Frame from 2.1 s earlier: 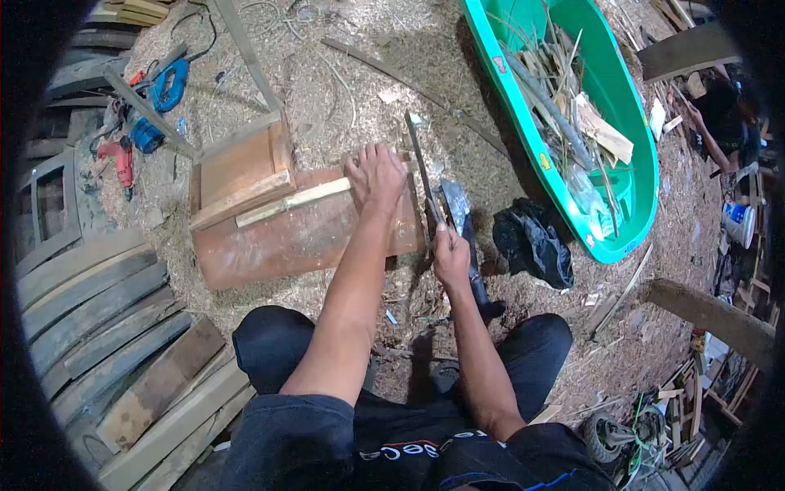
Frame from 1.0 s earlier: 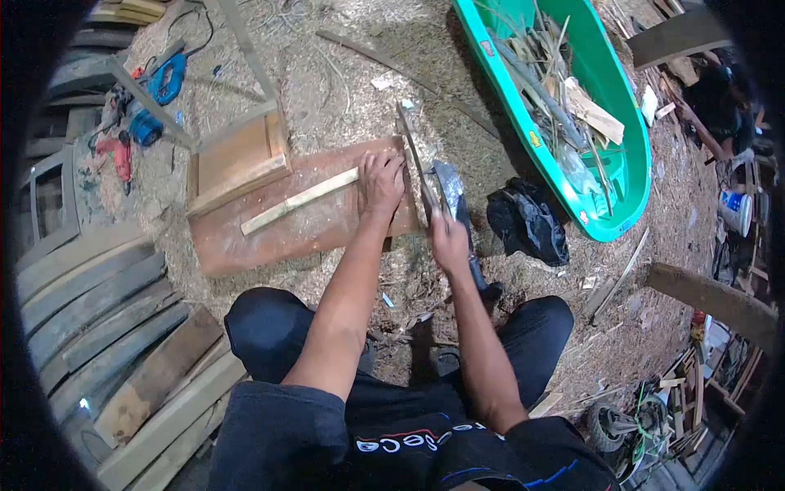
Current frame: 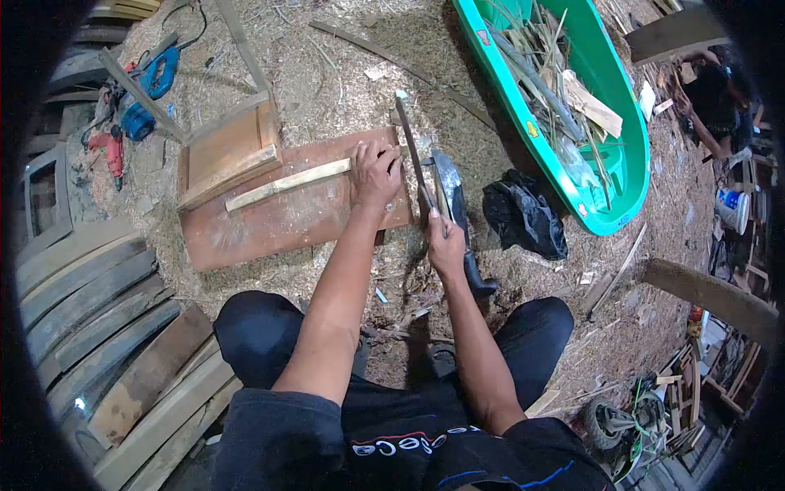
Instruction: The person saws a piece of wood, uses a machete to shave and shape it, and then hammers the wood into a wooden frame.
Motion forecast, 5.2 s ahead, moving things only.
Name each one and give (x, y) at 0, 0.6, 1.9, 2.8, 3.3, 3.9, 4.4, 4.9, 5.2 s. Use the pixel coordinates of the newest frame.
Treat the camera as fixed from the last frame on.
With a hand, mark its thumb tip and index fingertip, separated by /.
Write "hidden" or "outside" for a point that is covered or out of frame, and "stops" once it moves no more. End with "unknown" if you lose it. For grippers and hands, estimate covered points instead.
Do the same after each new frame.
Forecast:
pale wooden strip: (312, 176) (310, 172) (310, 172) (316, 172) (320, 180) (305, 214) (297, 212) stops
hand saw: (415, 161) (416, 162) (421, 155) (468, 156) (464, 175) stops
machete with black handle: (456, 209) (456, 209) (456, 209) (456, 209) (455, 228) (432, 212) (406, 206) stops
left hand: (398, 160)/(397, 154) (398, 162)/(398, 154) (402, 157)/(398, 153) (399, 158)/(395, 145) (401, 158)/(393, 146) (386, 184)/(382, 179) (384, 183)/(382, 177) (383, 175)/(382, 170) (383, 184)/(382, 181)
right hand: (431, 215)/(426, 225) (428, 214)/(425, 230) (444, 203)/(439, 226) (472, 201)/(474, 215) (461, 270)/(480, 261) (423, 249)/(434, 246) (403, 238)/(416, 241) stops

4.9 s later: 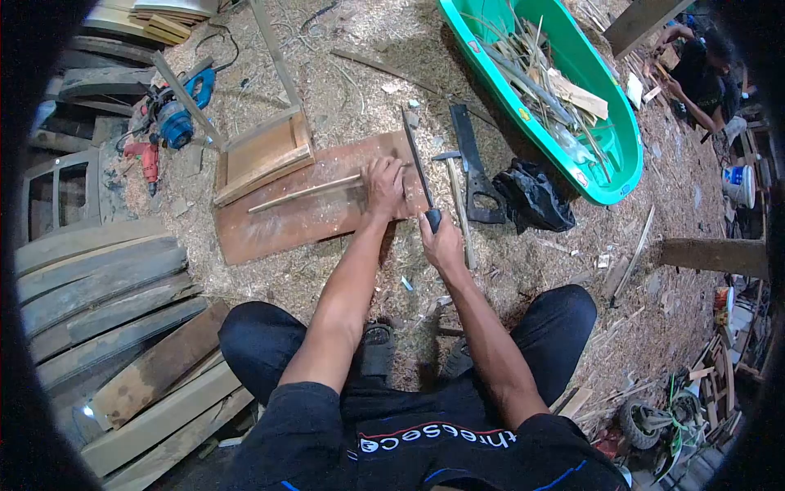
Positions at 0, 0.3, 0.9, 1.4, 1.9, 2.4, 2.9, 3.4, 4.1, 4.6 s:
pale wooden strip: (328, 185) (331, 190) (330, 185) (331, 194) (331, 185) (331, 185) (331, 185) (343, 199) (348, 206) (338, 206)
machete with black handle: (422, 179) (422, 181) (420, 178) (420, 184) (425, 183) (424, 186) (428, 197) (432, 185) (439, 193) (426, 195)
left hand: (403, 165)/(402, 160) (404, 173)/(403, 170) (400, 170)/(399, 166) (403, 158)/(399, 149) (478, 86)/(466, 42) (485, 76)/(469, 29) (445, 134)/(436, 97) (395, 176)/(377, 154) (407, 190)/(403, 182) (408, 188)/(406, 180)
right hand: (422, 214)/(436, 216) (423, 217)/(436, 220) (421, 221)/(436, 219) (421, 224)/(435, 223) (425, 217)/(438, 220) (426, 222)/(439, 224) (427, 229)/(441, 229) (435, 229)/(446, 228) (441, 225)/(452, 233) (429, 228)/(438, 229)

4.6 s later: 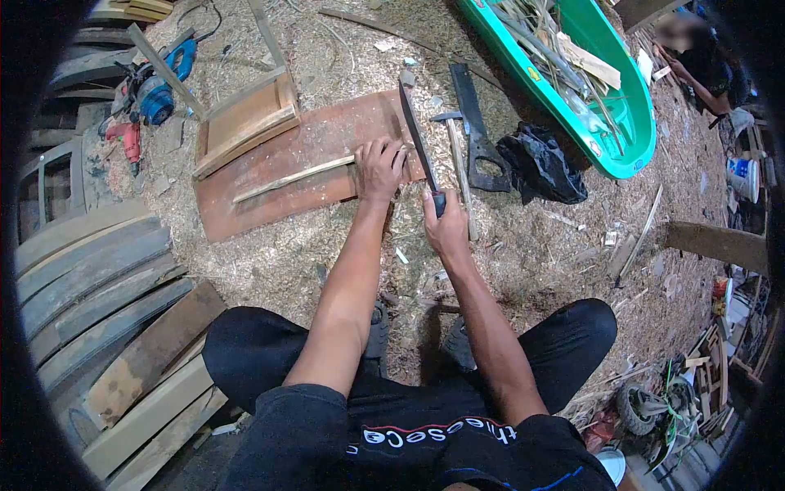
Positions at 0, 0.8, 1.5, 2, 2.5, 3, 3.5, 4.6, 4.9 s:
pale wooden strip: (320, 169) (313, 169) (313, 173) (315, 180) (315, 180) (331, 179) (331, 181) (319, 185) (324, 180)
machete with black handle: (423, 157) (418, 148) (416, 141) (420, 149) (424, 154) (441, 146) (428, 143) (454, 146) (489, 132)
left hand: (403, 151)/(400, 142) (401, 149)/(398, 140) (400, 144)/(396, 131) (456, 95)/(449, 62) (479, 87)/(473, 49) (399, 154)/(394, 143) stops
right hand: (427, 195)/(436, 197) (418, 180)/(431, 183) (417, 173)/(432, 176) (417, 169)/(431, 171) (424, 184)/(438, 186) (437, 178)/(447, 182) (432, 175)/(443, 178) (438, 168)/(453, 169) (485, 171)/(501, 171)

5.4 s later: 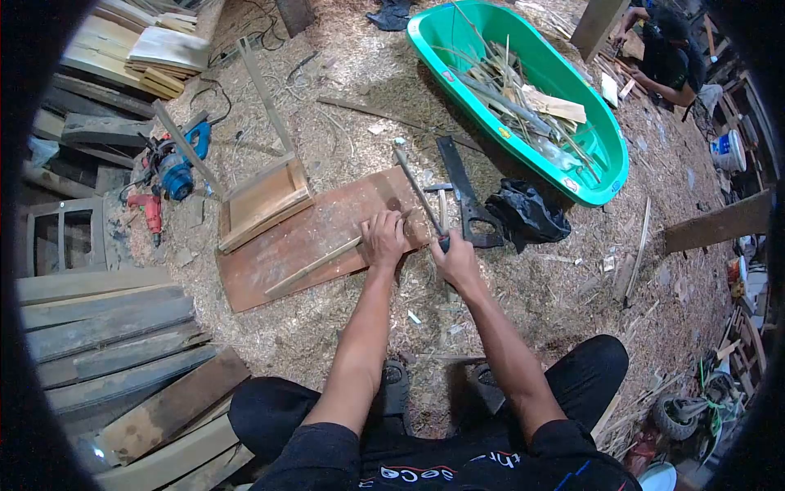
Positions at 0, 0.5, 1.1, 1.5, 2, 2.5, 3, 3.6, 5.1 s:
machete with black handle: (428, 212) (420, 215) (422, 217) (436, 179) (430, 181) (423, 199) (422, 223) (427, 222) (432, 228)
right hand: (434, 240)/(446, 240) (424, 241)/(435, 239) (428, 241)/(439, 240) (432, 224)/(440, 229) (431, 227)/(438, 228) (427, 237)/(436, 239) (426, 252)/(438, 254) (433, 242)/(441, 251) (434, 253)/(437, 265)

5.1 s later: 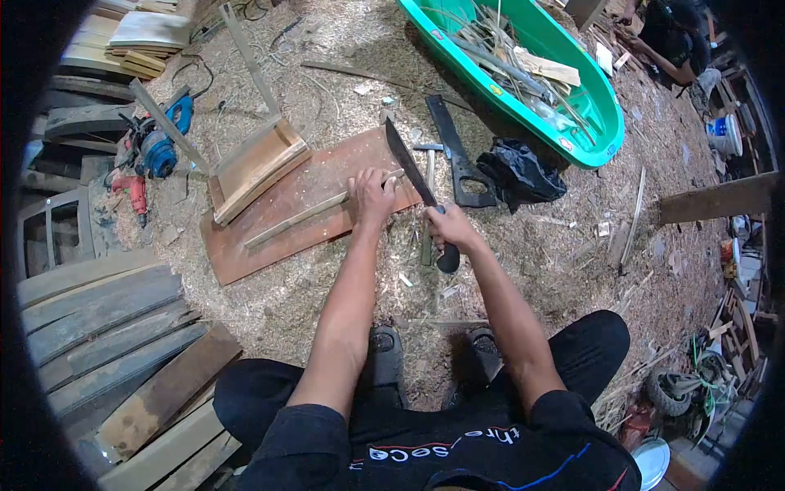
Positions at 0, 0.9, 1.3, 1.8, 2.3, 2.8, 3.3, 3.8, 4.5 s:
machete with black handle: (422, 187) (424, 175) (451, 155) (417, 175) (424, 186) (421, 186) (418, 178) (415, 187) (419, 150)
left hand: (392, 180)/(386, 175) (395, 172)/(395, 162) (393, 175)/(389, 165) (388, 168)/(384, 163) (390, 170)/(384, 167) (390, 168)/(383, 159) (389, 174)/(388, 167) (387, 179)/(384, 177) (386, 178)/(382, 173)
right hand: (424, 213)/(428, 225) (427, 200)/(434, 212) (439, 188)/(447, 194) (421, 204)/(431, 208) (427, 206)/(431, 224) (423, 204)/(423, 220) (422, 208)/(433, 217) (418, 211)/(428, 215) (418, 189)/(422, 193)

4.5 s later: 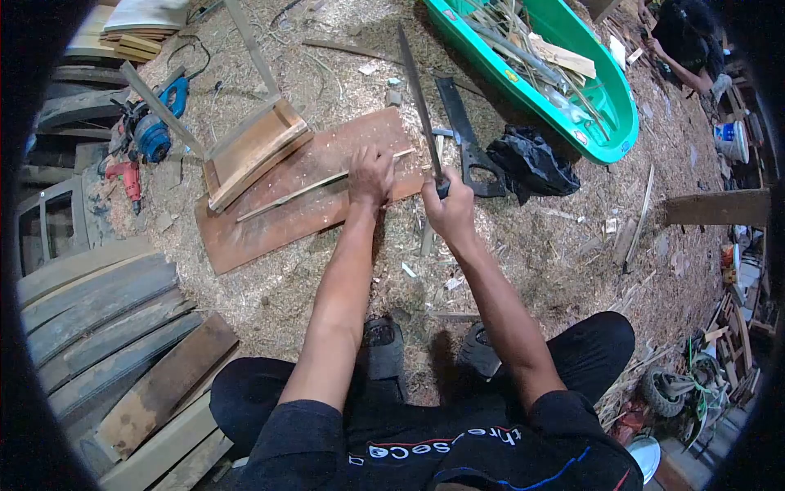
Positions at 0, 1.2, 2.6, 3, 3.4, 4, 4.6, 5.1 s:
pale wooden strip: (324, 183) (323, 179) (319, 183) (317, 183) (314, 171) (312, 138) (294, 143) (342, 108)
machete with black handle: (429, 135) (430, 141) (426, 184) (430, 169) (466, 159) (430, 164) (430, 164) (441, 155)
left hand: (392, 163)/(388, 158) (392, 161)/(390, 154) (393, 164)/(390, 155) (394, 162)/(389, 156) (385, 137)/(386, 130) (314, 50)/(318, 47) (270, 55)/(298, 60) (340, 65)/(367, 79)
right hand: (427, 178)/(431, 181) (429, 183)/(433, 188) (428, 211)/(436, 223) (431, 198)/(435, 212) (451, 183)/(467, 185) (328, 28)/(330, 24) (328, 23)/(326, 17) (439, 189)/(460, 174)

